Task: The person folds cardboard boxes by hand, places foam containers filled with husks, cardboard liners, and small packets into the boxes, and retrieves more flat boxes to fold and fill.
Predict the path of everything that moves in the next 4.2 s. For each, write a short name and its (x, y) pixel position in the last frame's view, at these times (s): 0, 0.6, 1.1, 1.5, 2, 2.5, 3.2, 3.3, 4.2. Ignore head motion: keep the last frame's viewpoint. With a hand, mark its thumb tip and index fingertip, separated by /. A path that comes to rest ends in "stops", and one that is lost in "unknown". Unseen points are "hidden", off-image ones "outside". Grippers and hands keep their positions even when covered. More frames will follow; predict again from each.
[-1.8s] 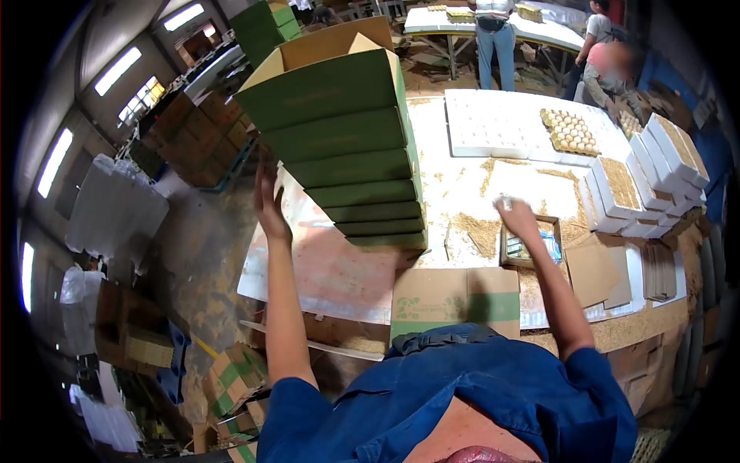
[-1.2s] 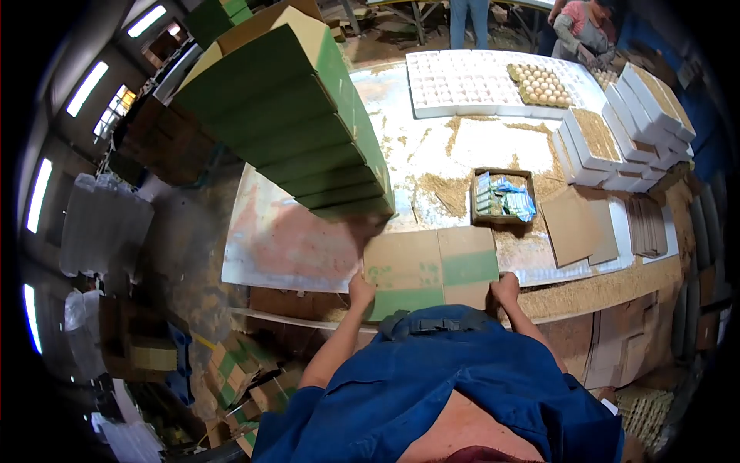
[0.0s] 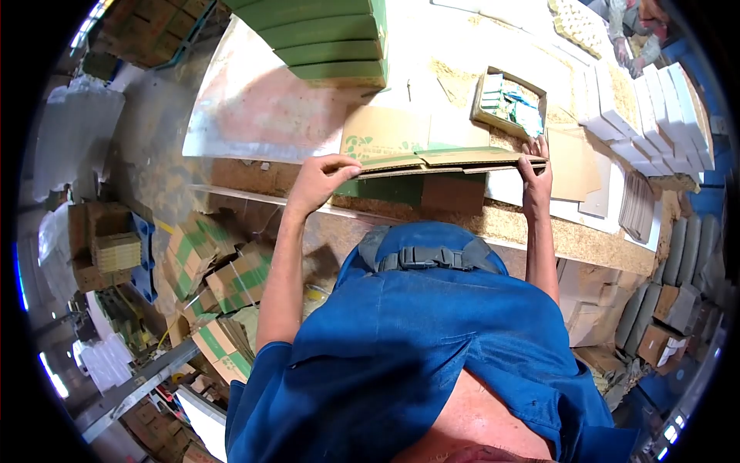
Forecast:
green and brown cardboard box: (439, 164) (448, 136) (425, 148) (424, 152) (435, 158) (437, 157) (434, 152) (431, 159) (421, 158)
left hand: (357, 169)/(358, 167) (360, 113)/(372, 79) (403, 180)/(404, 128) (403, 159)/(398, 128) (391, 145)/(358, 99) (388, 204)/(404, 147) (408, 107)/(404, 110) (388, 114)/(388, 127) (383, 142)/(371, 126)
right hand: (522, 156)/(540, 137) (523, 150)/(521, 110) (457, 114)/(489, 101) (447, 130)/(455, 121) (476, 157)/(475, 151) (475, 174)/(480, 169) (466, 149)/(487, 127) (477, 152)/(496, 120) (456, 112)/(467, 113)

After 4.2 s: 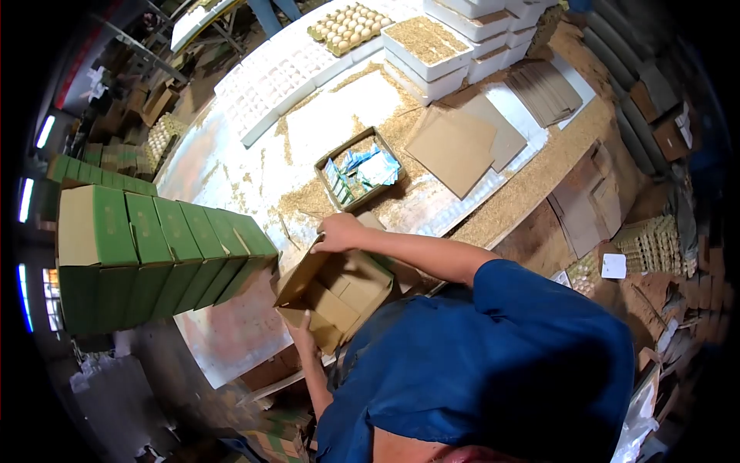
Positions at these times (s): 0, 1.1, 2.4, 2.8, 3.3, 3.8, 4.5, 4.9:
white foam container of husks: (425, 41) (427, 51) (313, 285) (332, 276) (350, 276) (353, 281) (353, 281) hidden
cardboard liner sheet: (452, 150) (452, 150) (452, 150) (452, 150) (452, 150) (454, 146) (326, 248) (336, 289)
left hand: (301, 311)/(287, 304) (301, 317)/(286, 309) (271, 308)/(291, 294) (342, 295)/(312, 266) (366, 298)/(338, 264) (364, 298)/(338, 265) (325, 325)/(313, 311) (325, 329)/(313, 312)
right hand: (317, 247)/(329, 232) (443, 66)/(439, 79) (341, 280)/(343, 271) (357, 278)/(361, 254) (407, 197)/(409, 176) (455, 180)/(456, 177) (326, 223)/(325, 217) (318, 271)/(319, 267)

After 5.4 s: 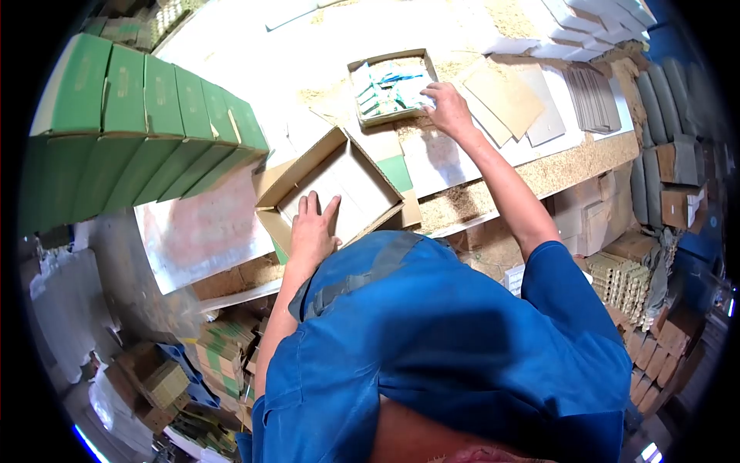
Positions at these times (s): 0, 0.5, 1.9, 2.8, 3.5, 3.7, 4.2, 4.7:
green and brown cardboard box: (330, 197) (330, 197) (330, 197) (336, 197) (330, 196) (329, 192) outside hidden
small white and blue packet: hidden (422, 94) (412, 91) (323, 201) (323, 201) (323, 201) hidden hidden
left hand: (335, 242)/(337, 198) (331, 242)/(336, 198) (335, 241)/(335, 199) (284, 236)/(275, 220) (308, 231)/(288, 210) (298, 231)/(279, 209) unknown
right hand: (427, 105)/(423, 93) (417, 106)/(416, 100) (420, 94)/(422, 91) (388, 137)/(386, 125) (351, 191)/(354, 155) (359, 186)/(360, 161) outside unknown

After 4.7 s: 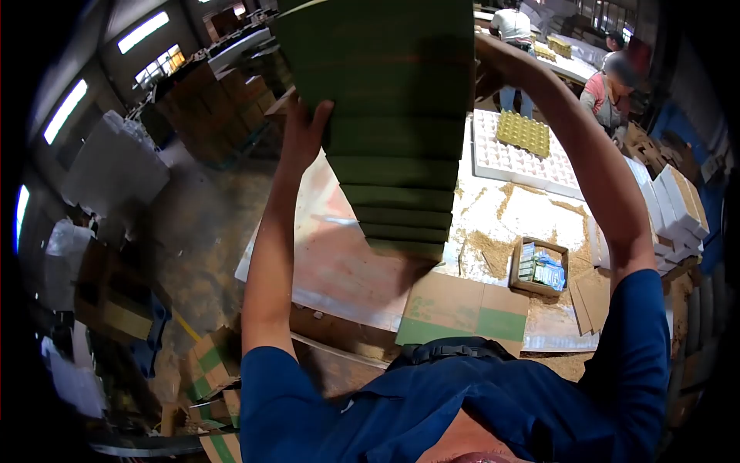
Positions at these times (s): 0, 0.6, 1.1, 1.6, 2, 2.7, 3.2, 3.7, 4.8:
green and brown cardboard box: (379, 41) (383, 40) (427, 46) stops
green and brown cardboard box: (462, 315) (462, 315) (462, 315) (462, 315) (497, 304) (513, 306) (565, 296) (578, 307) (566, 308)
left hand: (332, 98)/(329, 87) (329, 97)/(329, 92) (319, 98)/(320, 86) (422, 314)/(413, 295) (420, 317)/(410, 303) (415, 316)/(414, 308) (431, 296)/(434, 301) (453, 324)/(448, 322) (465, 338)/(466, 306)
right hand: (456, 32)/(451, 59) (461, 34)/(459, 61) (477, 125)/(476, 109) (507, 280)/(508, 274) (516, 337)/(522, 330) (541, 322)/(541, 316) (557, 292)/(559, 286) (557, 303)/(559, 284) (502, 291)/(509, 280)

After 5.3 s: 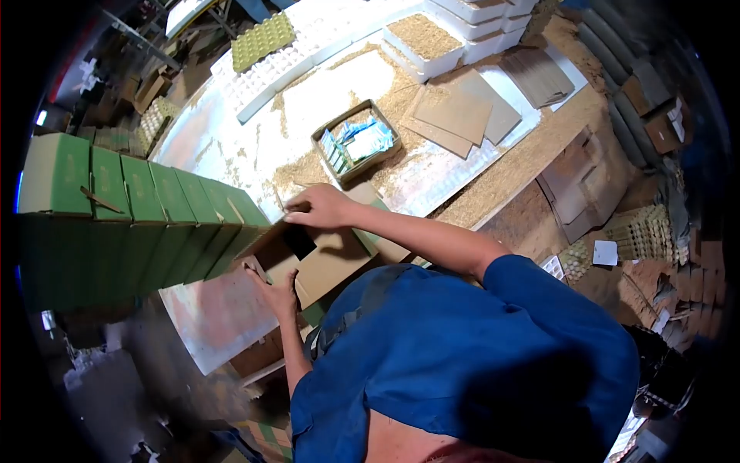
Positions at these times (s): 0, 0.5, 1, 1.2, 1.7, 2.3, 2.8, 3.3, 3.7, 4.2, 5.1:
green and brown cardboard box: (306, 255) (317, 254) (309, 256) (317, 261) (329, 253) (325, 258) (328, 253) (329, 242) (353, 263) (353, 269) (328, 246)
white foam container of husks: (423, 37) (423, 37) (423, 37) (423, 37) (423, 37) (422, 40) (424, 51) (377, 132) (318, 228) (312, 244) (342, 221)
left hand: (291, 272)/(246, 267) (294, 273)/(271, 255) (234, 271)/(254, 268) (267, 277)/(282, 270) (282, 278)/(298, 272) (303, 276)/(299, 277) (307, 279)/(306, 277) (301, 272)/(300, 268) (288, 268)/(301, 263) (281, 271)/(301, 262) (350, 268)/(334, 226)
right hand: (291, 221)/(294, 209) (375, 254)/(355, 220) (344, 240)/(339, 193) (364, 253)/(346, 224) (320, 212)/(334, 199) (426, 50)/(433, 59) (443, 64)/(438, 75) (437, 128)/(422, 129) (362, 215)/(365, 212) (350, 229)/(362, 228) (460, 142)/(474, 119)

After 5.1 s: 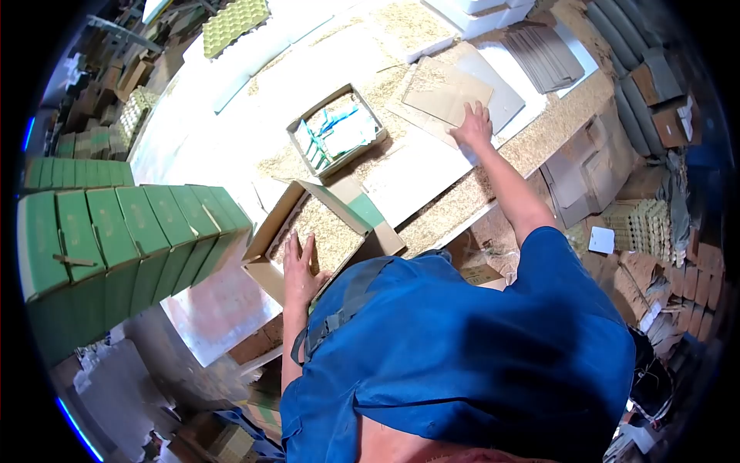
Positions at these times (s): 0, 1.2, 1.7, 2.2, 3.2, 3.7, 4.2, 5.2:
white foam container of husks: (318, 235) (295, 287) hidden hidden hidden hidden hidden hidden
cardboard liner sheet: (447, 93) (280, 240) (308, 249) (317, 238) (320, 240) (320, 240) (320, 240) hidden
small white and blue packet: hidden hidden hidden hidden (320, 138) (324, 135) (286, 224) (302, 242)
left hand: (331, 275)/(311, 233) (268, 294)/(257, 280) (311, 274)/(297, 248) (329, 273)/(316, 234) unknown
right hand: (453, 131)/(471, 105) (324, 252)/(318, 251) (343, 269)/(343, 265) (328, 151)/(327, 151) (322, 134)/(323, 133) (326, 134)/(327, 130) (299, 228)/(296, 228) (329, 234)/(324, 198)

